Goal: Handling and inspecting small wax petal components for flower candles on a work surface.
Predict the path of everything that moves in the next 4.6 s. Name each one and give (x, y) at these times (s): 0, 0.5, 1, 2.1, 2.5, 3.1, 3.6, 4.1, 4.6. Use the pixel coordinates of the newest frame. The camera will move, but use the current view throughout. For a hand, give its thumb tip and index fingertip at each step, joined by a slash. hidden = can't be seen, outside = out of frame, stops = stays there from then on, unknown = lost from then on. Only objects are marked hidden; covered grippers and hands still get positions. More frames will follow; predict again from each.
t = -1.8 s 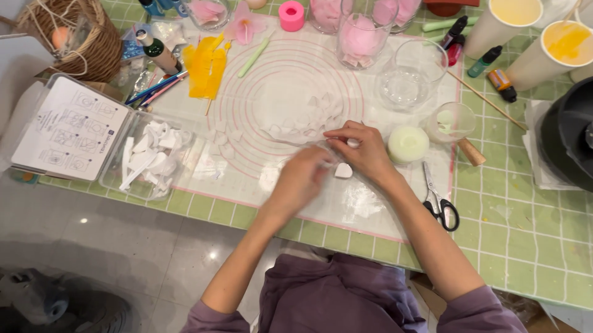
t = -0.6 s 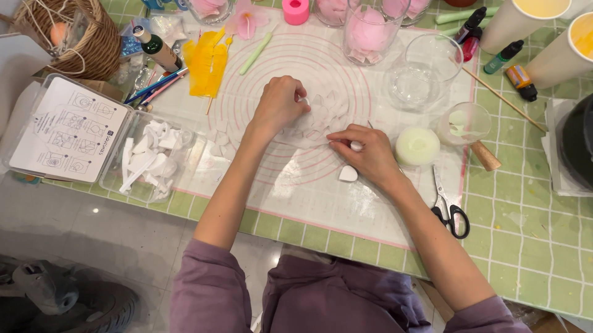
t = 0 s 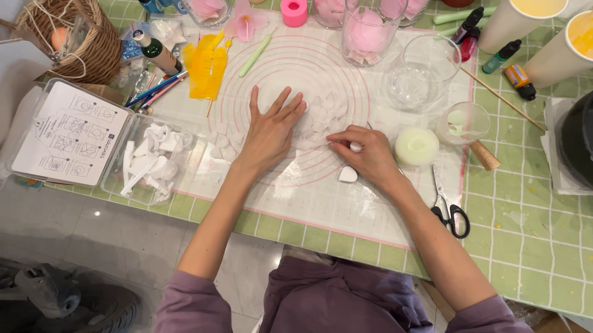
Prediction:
small white petal cutter: (305, 105) (304, 103) (304, 106) (299, 104) (297, 104) (299, 106) (293, 102) (296, 123) (281, 155)
left hand: (284, 129)/(303, 105) (298, 131)/(303, 104) (297, 129)/(300, 106) (300, 113)/(303, 110) (298, 113)/(303, 110) (296, 112)/(302, 101) (290, 108)/(294, 99) (293, 133)/(290, 111) (279, 165)/(279, 145)
right hand: (332, 146)/(329, 139) (332, 146)/(329, 138) (331, 146)/(329, 139) (332, 151)/(329, 145) (334, 154)/(332, 151) (334, 154)/(331, 150) (334, 153)/(331, 149) (325, 136)/(323, 129) (295, 156)/(292, 149)

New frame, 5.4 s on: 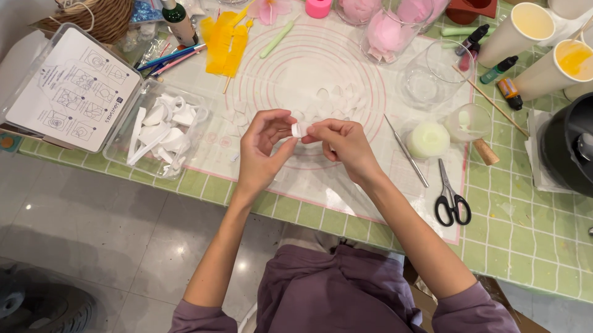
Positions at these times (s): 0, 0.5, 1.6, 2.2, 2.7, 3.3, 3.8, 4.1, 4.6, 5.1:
small white petal cutter: (296, 130) (270, 124) (312, 86) (309, 92) (309, 93) (310, 90) (311, 88) (311, 87) (309, 70) (319, 117)
left hand: (296, 142)/(290, 115) (271, 134)/(262, 110) (303, 94)/(315, 74) (288, 106)/(307, 92) (293, 104)/(302, 94) (304, 92)/(307, 93) (301, 97)/(308, 94) (303, 98)/(309, 92) (305, 82)/(305, 73) (314, 130)/(321, 110)
right hand: (314, 129)/(307, 133) (299, 154)/(299, 159) (331, 106)/(321, 96) (325, 102)/(312, 94) (319, 100)/(321, 110) (333, 147)/(325, 140) (329, 148)/(330, 152) (331, 151)/(330, 151) (332, 154)/(326, 141) (328, 121)/(320, 125)

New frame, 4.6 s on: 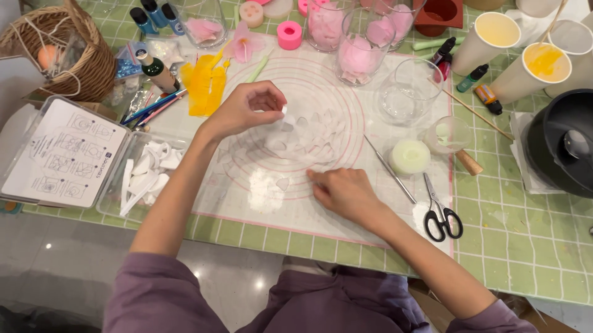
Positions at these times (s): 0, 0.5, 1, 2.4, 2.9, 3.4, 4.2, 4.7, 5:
small white petal cutter: (284, 110) (293, 159) (260, 131) (271, 134) (273, 133) hidden hidden (274, 129) (264, 126)
left hand: (280, 121)/(280, 113) (290, 172)/(294, 153) (260, 135)/(262, 125) (245, 152)/(266, 131) (253, 142)/(265, 131) (271, 135)/(279, 129) (270, 138)/(272, 135) (270, 138)/(272, 132) (260, 133)/(262, 124)
right hand: (317, 188)/(310, 174) (305, 160)/(299, 163) (298, 197)/(301, 207) (294, 143)/(278, 136) (284, 140)/(290, 146) (304, 181)/(294, 171) (317, 193)/(305, 181) stops

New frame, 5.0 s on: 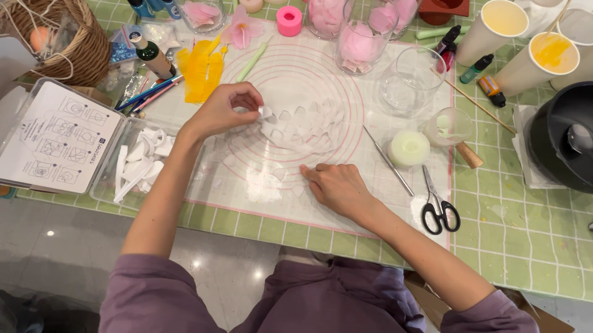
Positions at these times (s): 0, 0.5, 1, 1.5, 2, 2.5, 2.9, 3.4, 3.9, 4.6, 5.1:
small white petal cutter: (261, 112) (276, 130) (289, 154) (259, 134) (273, 103) (273, 106) (271, 103) (275, 102) hidden hidden (267, 89)
left hand: (257, 119)/(259, 110) (273, 141)/(272, 115) (285, 163)/(286, 142) (258, 144)/(250, 121) (269, 106)/(278, 91) (270, 112)/(275, 94) (251, 120)/(271, 103) (259, 114)/(272, 107) (262, 104)/(269, 103) (267, 110)/(270, 100) (264, 94)/(265, 89)
right hand: (315, 184)/(303, 167) (286, 139)/(288, 125) (293, 152)/(291, 147) (302, 168)/(303, 164) (300, 178)/(302, 173) (301, 122)/(284, 110) (292, 114)/(276, 105) (289, 107)/(280, 109) (302, 122)/(289, 116) (313, 172)/(306, 170) (308, 171)/(315, 177)

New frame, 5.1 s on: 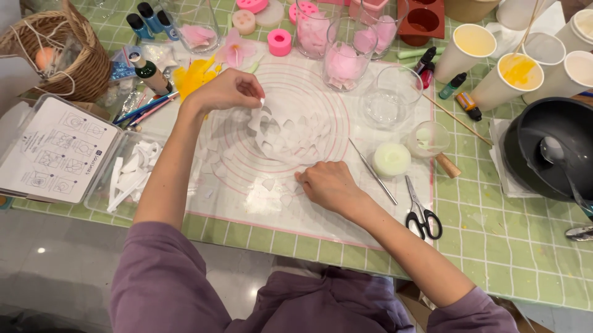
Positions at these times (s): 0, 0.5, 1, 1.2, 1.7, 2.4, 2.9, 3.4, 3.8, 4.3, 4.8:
small white petal cutter: (262, 102) (255, 114) (288, 131) (291, 131) (284, 139) (274, 139) (277, 140) (272, 141) (264, 140) (254, 138) (280, 106)
small white plastic cutter piece: hidden hidden (312, 155) (314, 156) (309, 162) (303, 163) hidden hidden hidden hidden hidden
left hand: (259, 106)/(260, 102) (253, 119)/(252, 102) (290, 144)/(285, 129) (291, 138)/(287, 130) (285, 146)/(285, 140) (275, 150)/(275, 142) (276, 148)/(279, 144) (273, 148)/(268, 146) (257, 138)/(261, 140) (257, 146)/(251, 131) (281, 114)/(275, 102)
right hand: (301, 178)/(307, 185) (286, 117)/(279, 114) (298, 130)/(285, 126) (302, 129)/(289, 131) (296, 137)/(284, 140) (293, 138)/(279, 140) (282, 149)/(280, 136) (279, 151)/(279, 142) (276, 154)/(278, 149) (285, 178)/(277, 171) (293, 160)/(292, 156)

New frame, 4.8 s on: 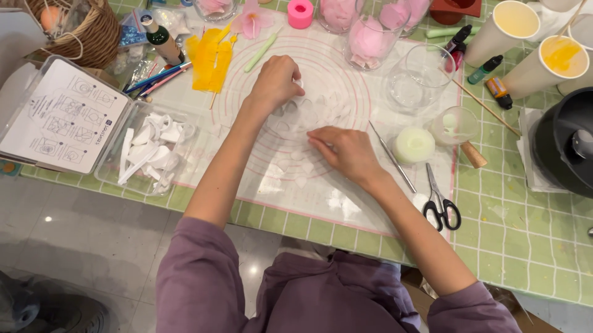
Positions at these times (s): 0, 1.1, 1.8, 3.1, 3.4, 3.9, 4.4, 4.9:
small white petal cutter: (298, 83) (301, 91) hidden (296, 62) (323, 93) (323, 114) (324, 116) (323, 121)
left hand: (299, 92)/(293, 78) (291, 95)/(298, 90) (290, 92)/(293, 85) (293, 73)/(297, 61) (316, 105)/(314, 91) (324, 126)/(323, 115) (321, 126)/(323, 117) (320, 128)/(322, 123)
right hand: (312, 142)/(311, 137) (313, 98)/(308, 97) (331, 96)/(316, 85) (353, 118)/(353, 106) (342, 92)/(327, 88) (332, 115)/(321, 109) (331, 119)/(318, 118) (331, 122)/(318, 122)

